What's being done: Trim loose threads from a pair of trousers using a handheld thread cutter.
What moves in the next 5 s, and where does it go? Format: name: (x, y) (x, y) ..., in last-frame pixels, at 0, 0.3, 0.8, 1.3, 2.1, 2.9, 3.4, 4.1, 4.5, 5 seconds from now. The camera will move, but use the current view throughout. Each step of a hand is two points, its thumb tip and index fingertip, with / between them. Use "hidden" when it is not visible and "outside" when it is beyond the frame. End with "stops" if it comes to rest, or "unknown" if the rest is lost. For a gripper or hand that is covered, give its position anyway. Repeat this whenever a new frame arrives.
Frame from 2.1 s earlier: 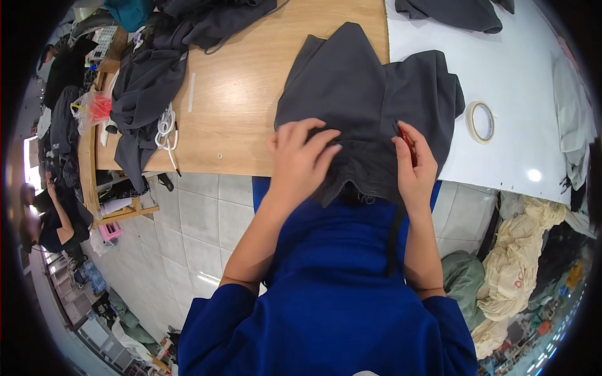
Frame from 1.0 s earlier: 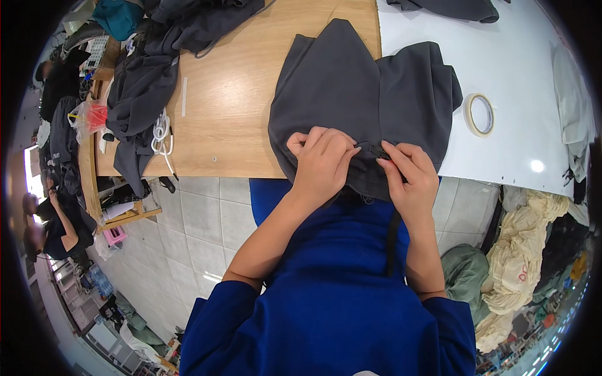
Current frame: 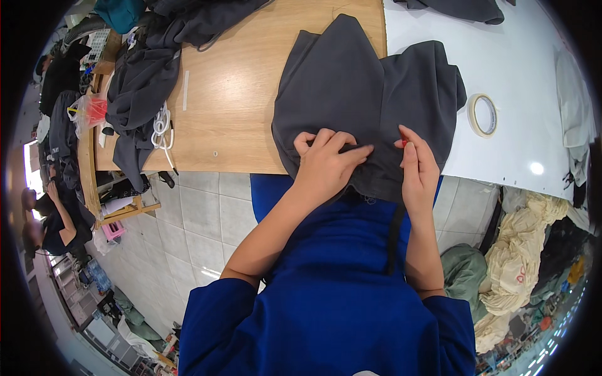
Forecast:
dark grey trousers: (369, 105) (367, 108) (367, 108) (370, 110) (373, 111) (372, 111) (377, 109) (405, 103) (400, 106) (396, 111)
red thread cutter: (403, 143) (409, 133) (406, 132) (375, 155) (361, 154) (354, 154) (360, 145) (414, 131) (443, 124) (404, 170)
left hand: (358, 159)/(366, 150) (373, 203)/(374, 185) (257, 131)/(250, 126) (325, 147)/(314, 145) (333, 153)/(325, 153) (332, 156)/(327, 154) (304, 133)/(330, 131) (384, 188)/(377, 147) (382, 178)/(373, 167) (373, 172)/(360, 169)
right hand: (406, 145)/(401, 132) (416, 135)/(405, 124) (413, 134)/(403, 122) (363, 155)/(362, 134) (358, 156)/(360, 141) (353, 160)/(354, 142) (337, 150)/(342, 128) (424, 119)/(409, 106) (460, 112)/(446, 95) (403, 180)/(391, 162)

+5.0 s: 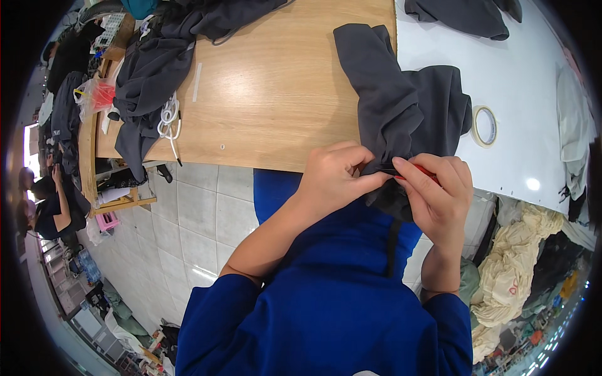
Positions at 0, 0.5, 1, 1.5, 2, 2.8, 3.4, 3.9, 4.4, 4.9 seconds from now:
dark grey trousers: (404, 117) (400, 123) (399, 123) (386, 129) (376, 122) (390, 146) (393, 148) (394, 146) stops
red thread cutter: (410, 171) (414, 172) (408, 174) (431, 140) (430, 158) (430, 166) (412, 177) (397, 187) stops
left hand: (380, 173)/(367, 169) (385, 179)/(360, 173) (383, 177)/(365, 170) (320, 189)/(310, 159) (326, 31)/(332, 29) (361, 175)/(355, 156) (358, 167)/(347, 152) (366, 174)/(341, 181) (364, 174)/(334, 183) (364, 176)/(337, 184)
right hand: (409, 181)/(399, 163) (414, 186)/(401, 166) (410, 186)/(398, 166) (421, 145)/(430, 120) (424, 159)/(425, 136) (417, 161)/(419, 141) (395, 186)/(415, 155) (383, 186)/(393, 170) (388, 185)/(399, 170) (386, 185)/(397, 167)

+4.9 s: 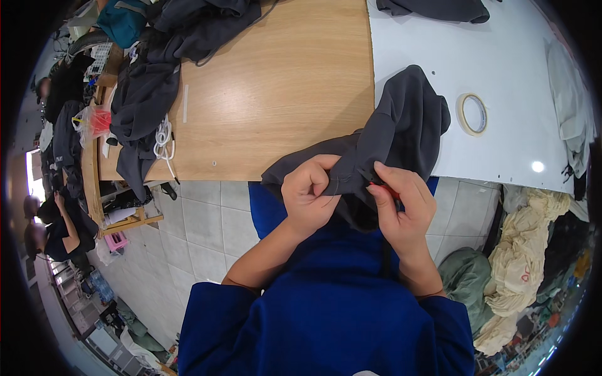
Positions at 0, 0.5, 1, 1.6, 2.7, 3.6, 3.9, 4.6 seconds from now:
red thread cutter: (384, 187) (386, 189) (381, 189) (377, 186) (399, 198) (387, 189) (386, 188) (394, 188)
left hand: (345, 179)/(318, 191) (346, 178)/(317, 190) (346, 177)/(316, 189) (344, 179)/(318, 190) (345, 180)/(352, 163) (350, 180)/(345, 159) stops
right hand: (368, 187)/(376, 168) (368, 186)/(377, 167) (368, 189)/(374, 170) (368, 187)/(377, 173) (375, 174)/(375, 166) (374, 187)/(389, 166) stops

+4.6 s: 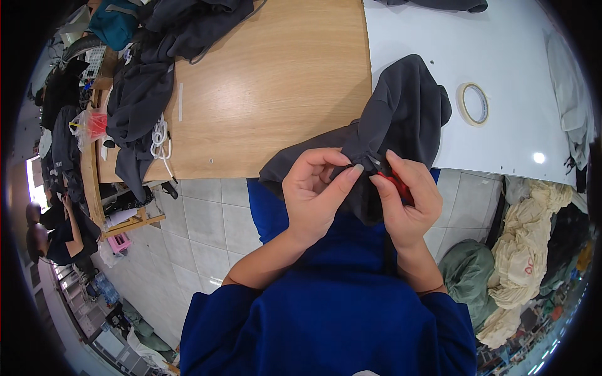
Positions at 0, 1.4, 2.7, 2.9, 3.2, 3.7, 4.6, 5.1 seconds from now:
red thread cutter: (393, 181) (391, 179) (409, 181) (397, 171) (392, 173) (404, 185) (399, 176) (388, 175)
left hand: (353, 175)/(340, 157) (356, 178)/(347, 166) (348, 176)/(336, 137) (348, 181)/(337, 142) unknown
right hand: (372, 178)/(388, 155) (373, 176)/(388, 155) (388, 197)/(404, 162) (383, 182)/(394, 152) (384, 183)/(391, 155) (373, 188)/(385, 160) stops

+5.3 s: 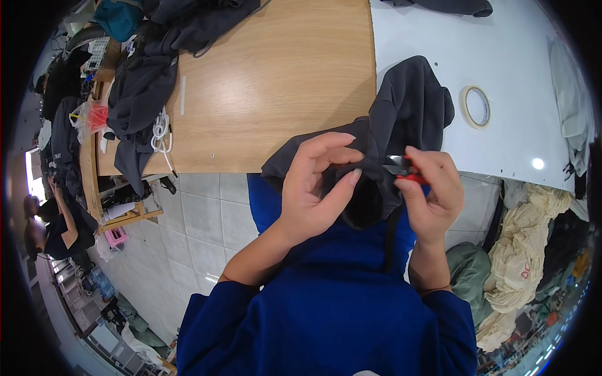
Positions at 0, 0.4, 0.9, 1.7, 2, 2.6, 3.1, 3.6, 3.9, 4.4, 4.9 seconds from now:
red thread cutter: (408, 172) (394, 237) (420, 179) (401, 199) (435, 169) (402, 171) (393, 172) stops
left hand: (353, 178)/(346, 137) (352, 177)/(343, 136) (341, 165)/(343, 150) (354, 165)/(363, 164) (354, 161)/(363, 156) (351, 160)/(356, 145) (346, 156)/(350, 147) (347, 160)/(349, 152) (347, 161)/(349, 153) (347, 161)/(351, 154) (348, 163)/(347, 133)
right hand: (389, 182)/(406, 153) (356, 219)/(372, 194) (392, 168)/(390, 171) (366, 185)/(375, 158) (401, 170)/(398, 169) (386, 179)/(396, 155) (386, 177)/(393, 157) (385, 177)/(391, 153) (383, 176)/(388, 157) (385, 179)/(391, 159) (384, 177)/(393, 154)

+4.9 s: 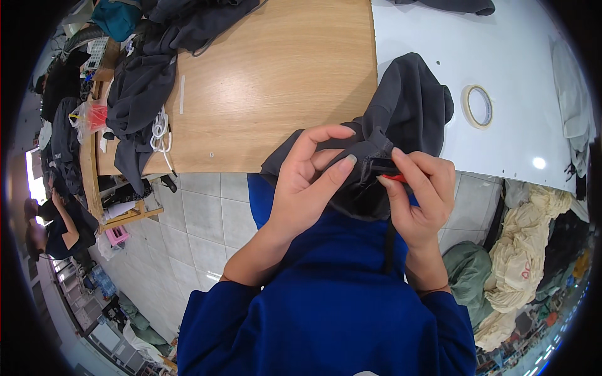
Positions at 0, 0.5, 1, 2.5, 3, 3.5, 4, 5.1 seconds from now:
red thread cutter: (393, 173) (403, 169) (405, 172) (399, 200) (413, 177) (394, 174) (392, 175) (397, 180)
left hand: (348, 164)/(347, 133) (361, 177)/(331, 112) (366, 178)/(333, 116) (354, 170)/(359, 140) (351, 165)/(355, 154) (356, 169)/(358, 158) (356, 171)/(358, 160) (318, 132)/(321, 122)
right hand: (384, 178)/(393, 155) (384, 173)/(402, 148) (388, 173)/(406, 147) (375, 171)/(385, 160) (385, 193)/(411, 152) (387, 180)/(393, 159) (384, 182)/(390, 162) (386, 172)/(382, 165)

